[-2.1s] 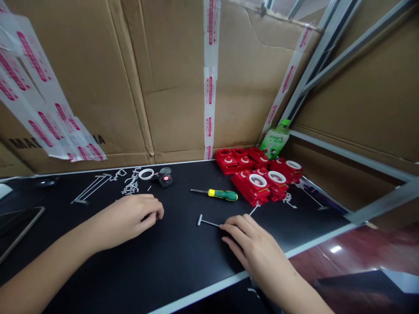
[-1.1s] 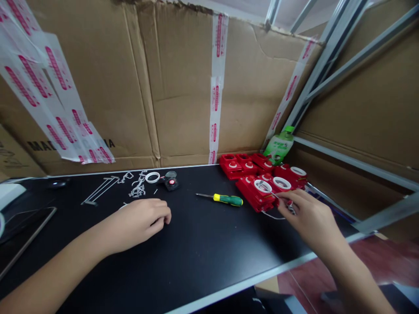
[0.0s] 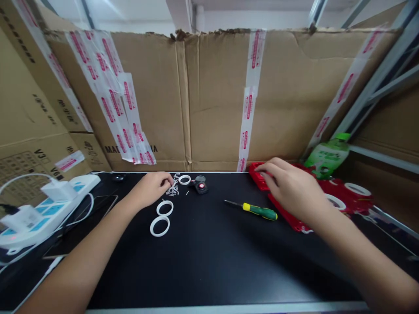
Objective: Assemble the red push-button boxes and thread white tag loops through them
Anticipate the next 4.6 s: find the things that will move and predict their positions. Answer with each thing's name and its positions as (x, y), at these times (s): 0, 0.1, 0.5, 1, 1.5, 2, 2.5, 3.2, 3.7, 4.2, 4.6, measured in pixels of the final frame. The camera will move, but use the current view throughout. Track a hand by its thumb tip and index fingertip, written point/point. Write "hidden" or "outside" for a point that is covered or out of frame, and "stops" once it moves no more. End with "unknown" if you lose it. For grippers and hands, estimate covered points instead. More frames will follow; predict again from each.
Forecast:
white plastic ring: (185, 180) (185, 180) (185, 180) (185, 180) (185, 180) (185, 180) (183, 179) (193, 183) (212, 214) (209, 212) (209, 213)
left hand: (168, 182)/(172, 187) (165, 181)/(168, 185) (146, 183)/(149, 183) (151, 186)/(150, 181) (177, 183)/(181, 182) (182, 191)/(186, 190) (182, 190)/(188, 184) (189, 195)/(197, 194) (205, 228)/(215, 227) (203, 227)/(212, 227) (203, 226)/(211, 227)
right hand: (263, 173)/(256, 172) (247, 174)/(241, 175) (239, 189)/(239, 192) (236, 197)/(239, 201) (234, 203)/(236, 203) (234, 205)/(237, 204) (232, 205)/(237, 204) (232, 205)/(237, 204) (234, 206)/(237, 204) (240, 185)/(240, 179) (253, 183)/(257, 168)

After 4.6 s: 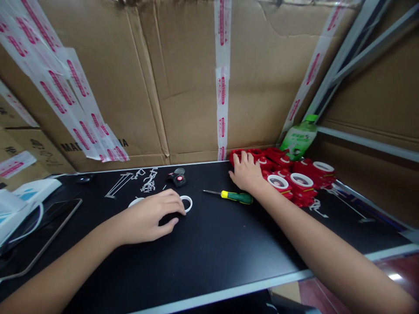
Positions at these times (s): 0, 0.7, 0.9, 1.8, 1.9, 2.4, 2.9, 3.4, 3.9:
white plastic ring: (185, 204) (182, 204) (181, 204) (166, 185) (152, 176) (159, 177) (163, 183) (170, 189) (182, 201)
red box cover with round hole and button: (240, 158) (233, 162) (230, 165) (208, 177) (199, 193) (201, 179) (189, 208) (197, 213) (196, 211)
red box base with black switch: (240, 165) (231, 169) (228, 172) (206, 187) (199, 205) (200, 194) (199, 183) stops
left hand: (176, 219)/(186, 219) (176, 217)/(183, 218) (176, 216)/(183, 218) (162, 193)/(166, 188) (156, 184)/(157, 176) (161, 185)/(165, 174) (163, 190)/(165, 187) (169, 196)/(175, 191) (182, 208)/(184, 206)
right hand: (231, 170)/(235, 154) (239, 173)/(230, 159) (232, 178)/(227, 163) (213, 191)/(208, 176) (208, 208)/(200, 192) (205, 197)/(198, 181) (195, 230)/(185, 208) (205, 232)/(193, 209) (202, 207)/(192, 198)

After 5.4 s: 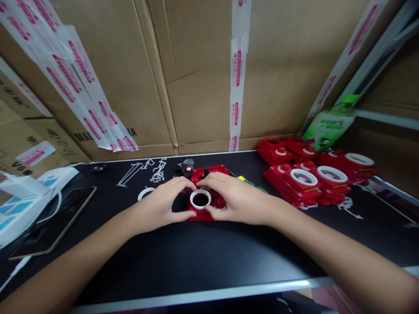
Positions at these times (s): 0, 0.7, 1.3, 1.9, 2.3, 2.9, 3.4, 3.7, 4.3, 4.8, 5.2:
right hand: (206, 210)/(198, 193) (208, 211)/(209, 206) (209, 209)/(209, 208) (208, 210)/(209, 210) (209, 212)/(209, 210) (208, 215)/(209, 210) (206, 215)/(208, 208) (207, 214)/(207, 208) (206, 213)/(207, 210) (204, 215)/(206, 209) (211, 216)/(207, 212)

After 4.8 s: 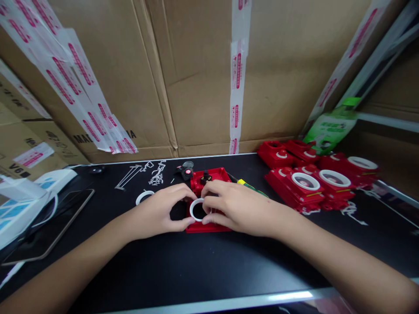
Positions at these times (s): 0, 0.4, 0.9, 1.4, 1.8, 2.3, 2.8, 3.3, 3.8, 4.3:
white plastic ring: (200, 210) (201, 210) (200, 211) (200, 211) (200, 210) (200, 210) (200, 211) (199, 212) (202, 220) (200, 212)
red box cover with round hole and button: (208, 216) (209, 217) (208, 218) (208, 218) (208, 217) (208, 217) (207, 220) (207, 222) (212, 229) (209, 220)
left hand: (193, 221)/(197, 206) (194, 220)/(198, 206) (194, 232)/(198, 205) (195, 231)/(198, 205) (195, 230)/(198, 204) (195, 231)/(198, 205) (196, 231)/(199, 205) (194, 233)/(198, 208) (196, 238)/(198, 215) (193, 228)/(201, 206)
right hand: (203, 220)/(205, 214) (210, 222)/(206, 217) (205, 224)/(207, 218) (209, 218)/(208, 217) (213, 221)/(204, 211) (211, 222)/(208, 220) (203, 226)/(202, 223) (204, 225)/(195, 224) (202, 219)/(198, 217) (205, 215)/(202, 213)

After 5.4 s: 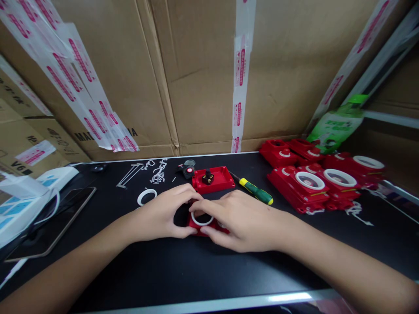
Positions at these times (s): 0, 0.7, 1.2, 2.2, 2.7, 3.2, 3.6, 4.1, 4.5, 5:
red box cover with round hole and button: (209, 222) (211, 218) (209, 216) (209, 218) (209, 216) (210, 215) stops
right hand: (207, 231)/(195, 217) (206, 221)/(202, 208) (204, 221)/(207, 221) (213, 220)/(209, 220) (210, 219)/(206, 220) (213, 218)/(207, 219) (212, 215)/(207, 216) (209, 217)/(206, 216) (211, 218)/(208, 218) (211, 213)/(209, 218)

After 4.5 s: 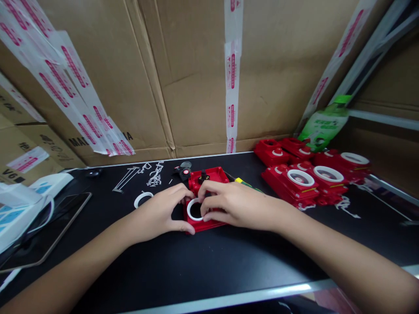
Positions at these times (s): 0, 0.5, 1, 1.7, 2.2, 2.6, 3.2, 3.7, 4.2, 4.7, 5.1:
white plastic ring: (197, 209) (198, 210) (198, 212) (199, 209) (197, 213) (198, 212) (199, 214) (194, 220) (196, 216) (200, 215) (202, 212)
red box cover with round hole and button: (206, 213) (206, 213) (207, 217) (207, 213) (206, 221) (206, 215) (208, 221) (204, 225) (205, 224) (209, 225) (210, 221)
left hand: (198, 234)/(194, 206) (199, 234)/(195, 205) (195, 234)/(194, 205) (199, 233)/(193, 203) (191, 232)/(197, 206) (200, 241)/(193, 205) (196, 233)/(201, 209) (198, 238)/(198, 209) (197, 232)/(199, 208) (187, 214)/(189, 200) (150, 172)/(154, 175)
right hand: (207, 218)/(204, 217) (208, 213)/(205, 217) (208, 218)/(205, 222) (208, 214)/(204, 218) (210, 216)/(205, 223) (208, 214)/(204, 219) (203, 225)/(199, 224) (204, 226)/(202, 228) (195, 230)/(195, 226) (202, 241)/(207, 224) (218, 178)/(214, 181)

